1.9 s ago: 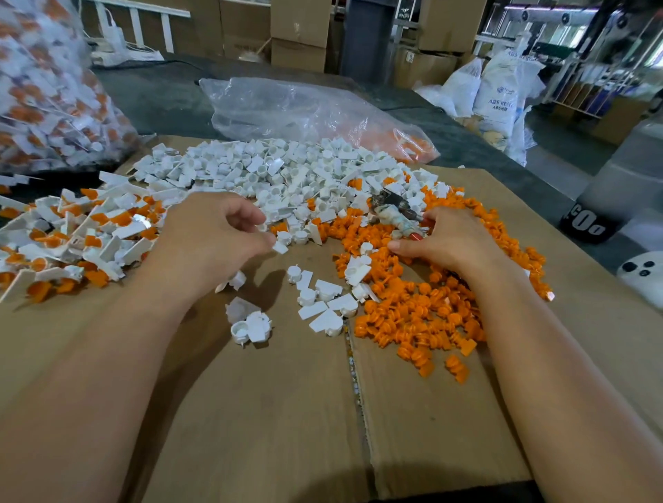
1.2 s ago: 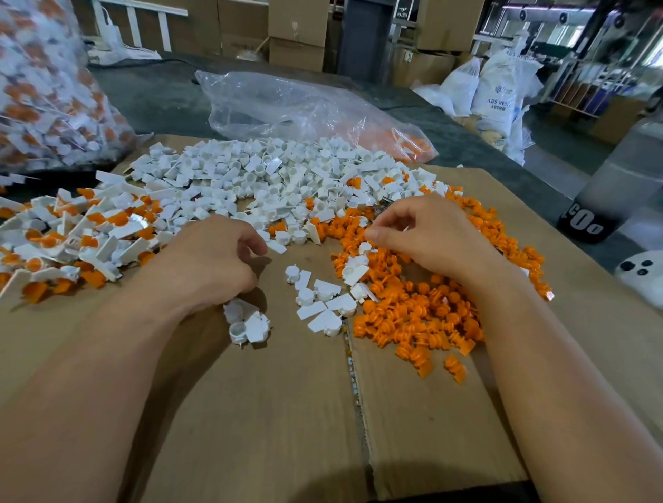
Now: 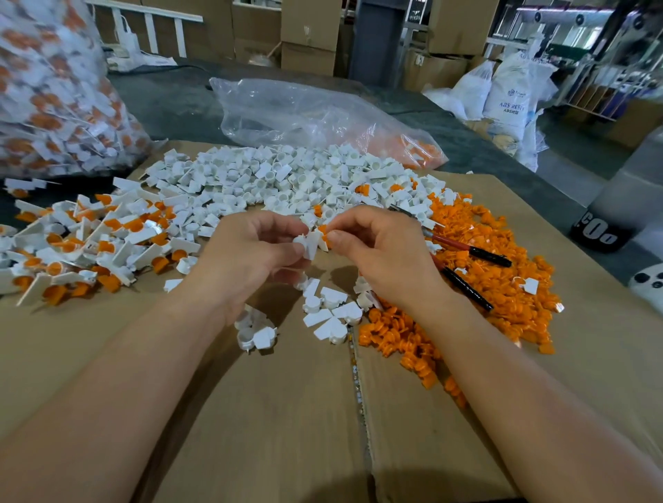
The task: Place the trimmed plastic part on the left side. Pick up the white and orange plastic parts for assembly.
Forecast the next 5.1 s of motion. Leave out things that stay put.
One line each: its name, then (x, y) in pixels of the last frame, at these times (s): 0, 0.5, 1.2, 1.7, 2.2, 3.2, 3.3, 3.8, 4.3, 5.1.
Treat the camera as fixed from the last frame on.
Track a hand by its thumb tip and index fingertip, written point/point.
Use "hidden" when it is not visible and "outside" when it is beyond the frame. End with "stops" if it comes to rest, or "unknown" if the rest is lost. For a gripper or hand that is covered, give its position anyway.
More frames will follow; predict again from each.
left hand: (304, 252)/(310, 235) (329, 262)/(337, 233) (319, 258)/(324, 226) (323, 260)/(318, 230) (327, 261)/(318, 233) (325, 255)/(330, 225) (326, 255)/(331, 223) (315, 243)/(321, 229) (315, 247)/(314, 231) (323, 250)/(310, 236)
right hand: (324, 230)/(318, 231) (320, 232)/(317, 234) (331, 225)/(325, 216) (325, 230)/(323, 229) (322, 233)/(325, 236) (322, 235)/(333, 253) (324, 234)/(332, 252) (311, 249)/(319, 233) (312, 250)/(310, 225) (309, 252)/(312, 220)

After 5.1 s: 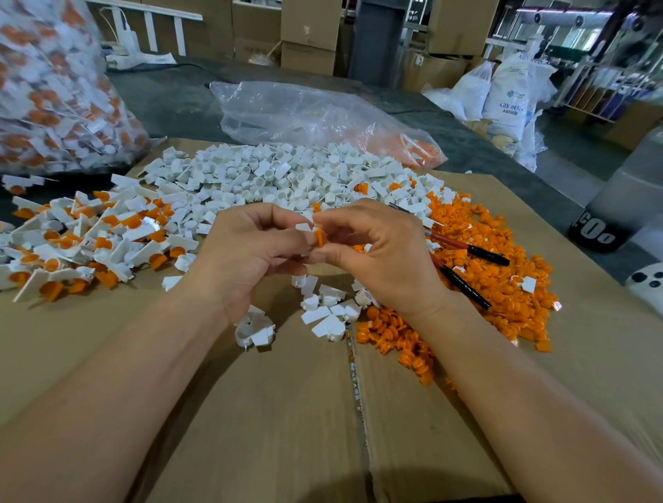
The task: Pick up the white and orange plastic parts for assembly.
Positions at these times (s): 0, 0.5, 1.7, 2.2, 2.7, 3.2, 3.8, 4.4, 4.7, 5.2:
left hand: (322, 247)/(309, 232) (320, 246)/(317, 233) (315, 239)/(309, 233) (317, 237)/(311, 232) (319, 240)/(313, 235) (319, 239)/(313, 229) (325, 238)/(320, 231) (319, 240)/(317, 233) (316, 239)/(317, 232) (314, 231)/(305, 224)
right hand: (309, 249)/(311, 217) (312, 250)/(314, 220) (317, 249)/(305, 208) (317, 244)/(306, 211) (314, 241)/(310, 207) (314, 241)/(313, 208) (314, 247)/(316, 210) (313, 240)/(316, 193) (311, 244)/(314, 198) (401, 238)/(426, 201)

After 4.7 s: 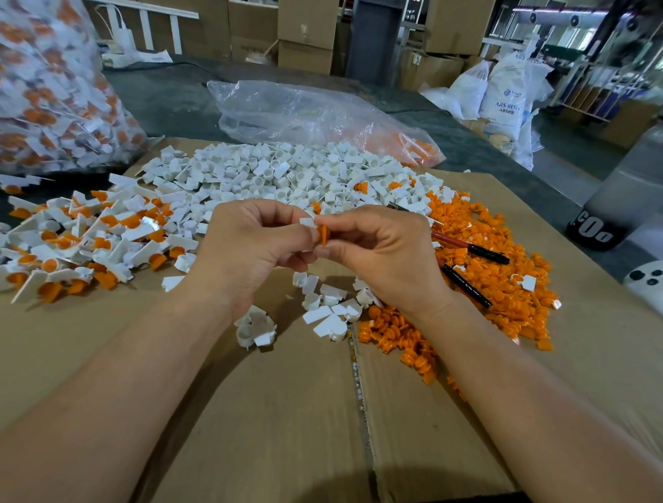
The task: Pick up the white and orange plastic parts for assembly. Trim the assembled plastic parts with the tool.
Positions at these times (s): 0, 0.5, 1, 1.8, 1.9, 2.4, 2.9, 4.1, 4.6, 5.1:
cutting pliers with red and black handles: (437, 240) (437, 240) (427, 240) (355, 222) (354, 223) (345, 231) (344, 231) (339, 236) (336, 238) (393, 211)
white plastic part: (310, 224) (302, 219) (299, 217) (269, 195) (266, 194) (263, 188) (260, 188) (260, 197) (259, 194) (220, 170)
orange plastic plug: (323, 233) (314, 224) (311, 221) (283, 194) (280, 193) (276, 186) (274, 186) (271, 193) (270, 190) (224, 164)
left hand: (318, 238)/(318, 231) (316, 230)/(307, 223) (308, 227)/(305, 221) (284, 197)/(278, 196) (282, 196)/(275, 194) (277, 191)/(272, 189) (274, 190)/(269, 189) (272, 201)/(269, 197) (271, 202)/(265, 198) (231, 167)/(239, 181)
right hand: (313, 243)/(316, 197) (402, 236)/(426, 200) (421, 265)/(439, 236) (344, 232)/(356, 206) (341, 233)/(353, 210) (333, 239)/(348, 232) (328, 244)/(341, 234) (325, 247)/(337, 246) (324, 247)/(343, 248) (375, 228)/(397, 200)

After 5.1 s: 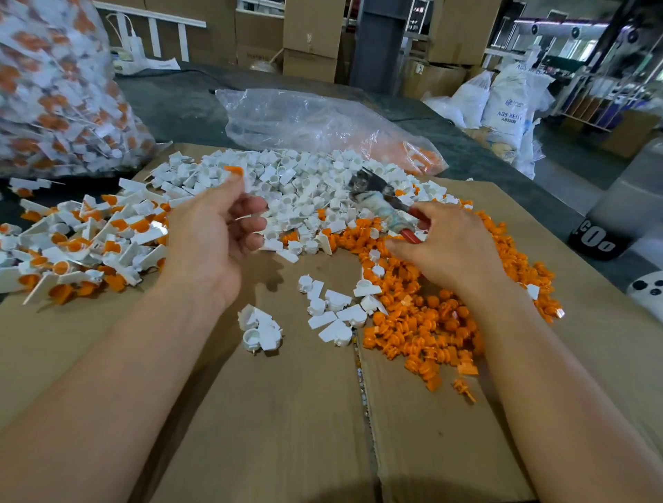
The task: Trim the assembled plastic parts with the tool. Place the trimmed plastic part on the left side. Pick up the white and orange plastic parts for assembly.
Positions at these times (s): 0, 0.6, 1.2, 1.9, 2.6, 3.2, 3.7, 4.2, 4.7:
cutting pliers with red and black handles: (400, 219) (423, 233) (419, 244) (442, 246) stops
white plastic part: (272, 245) (272, 245) (272, 246) (288, 226) (307, 234) (323, 245) (328, 247) (325, 246) (326, 241)
orange plastic plug: hidden hidden hidden hidden hidden (365, 242) (342, 241) (336, 244) (337, 241)
left hand: (241, 173)/(248, 187) (193, 180)/(201, 174) (280, 248)/(274, 235) (302, 233)/(303, 207) (315, 252)/(317, 222) (328, 270)/(330, 236) (331, 271)/(336, 237) (331, 271)/(338, 233) (330, 259)/(335, 228)
right hand: (380, 234)/(402, 207) (397, 248)/(433, 216) (389, 258)/(426, 231) (387, 223)/(386, 211) (355, 264)/(353, 260) (354, 247)/(370, 237) (337, 246)/(331, 211) (333, 247)/(345, 244) (336, 251)/(333, 230)

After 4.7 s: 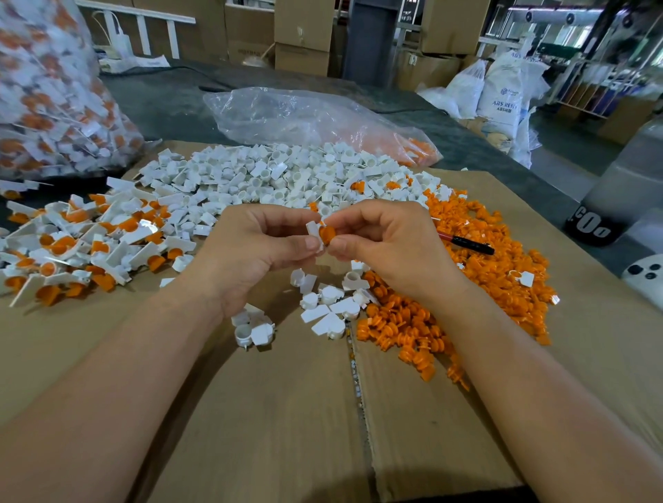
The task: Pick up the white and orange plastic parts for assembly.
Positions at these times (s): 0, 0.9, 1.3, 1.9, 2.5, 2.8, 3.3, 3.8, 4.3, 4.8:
left hand: (319, 251)/(325, 220) (322, 257)/(327, 222) (322, 246)/(338, 226) (324, 245)/(313, 239) (319, 245)/(319, 234) (319, 246)/(315, 238) (319, 246)/(313, 238) (320, 247)/(313, 236) (322, 247)/(316, 239) (320, 249)/(317, 242)
right hand: (326, 244)/(322, 222) (325, 244)/(322, 232) (314, 242)/(310, 221) (315, 251)/(310, 217) (314, 251)/(311, 209) (314, 255)/(306, 214) (317, 255)/(312, 227) (319, 253)/(311, 228) (316, 248)/(315, 197) (317, 247)/(314, 201)

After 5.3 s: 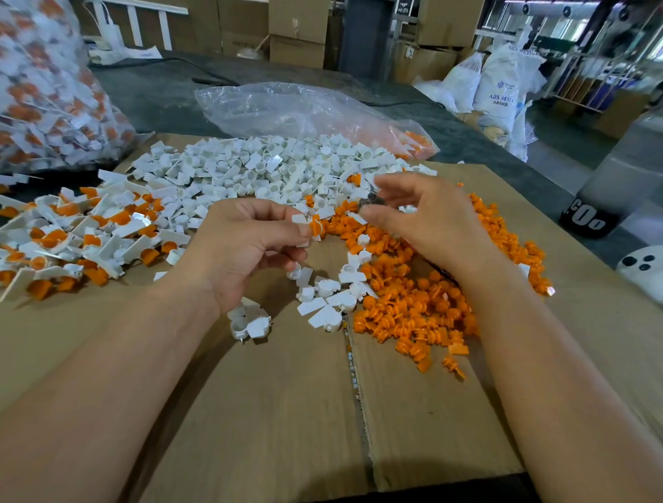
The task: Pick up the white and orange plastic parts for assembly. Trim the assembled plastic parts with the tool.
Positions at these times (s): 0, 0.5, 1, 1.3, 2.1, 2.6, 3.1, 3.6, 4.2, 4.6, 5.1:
cutting pliers with red and black handles: (423, 230) (419, 233) (411, 189) (391, 189) (345, 219) (342, 222) (332, 229) (329, 231) (333, 228) (366, 204) (427, 205)
white plastic part: (302, 222) (300, 220) (299, 219) (286, 204) (253, 175) (254, 178) (250, 191) (249, 194) (254, 193) (247, 178) hidden
orange plastic plug: (316, 226) (313, 224) (312, 224) (300, 208) (268, 173) (267, 175) (260, 189) (261, 192) (267, 190) (241, 167) hidden
left hand: (311, 237)/(307, 230) (312, 235)/(309, 225) (309, 229)/(308, 219) (298, 214)/(293, 207) (268, 177)/(263, 172) (268, 180)/(265, 176) (267, 200)/(266, 193) (265, 208)/(264, 197) (271, 204)/(268, 193) (240, 172)/(244, 174) (107, 154)/(111, 150)
right hand: (354, 208)/(367, 170) (400, 255)/(423, 225) (416, 216)/(418, 180) (380, 196)/(398, 190) (327, 230)/(340, 214) (322, 235)/(349, 239) (313, 243)/(346, 249) (311, 245)/(342, 252) (316, 240)/(335, 233) (350, 216)/(367, 198) (406, 221)/(443, 205)

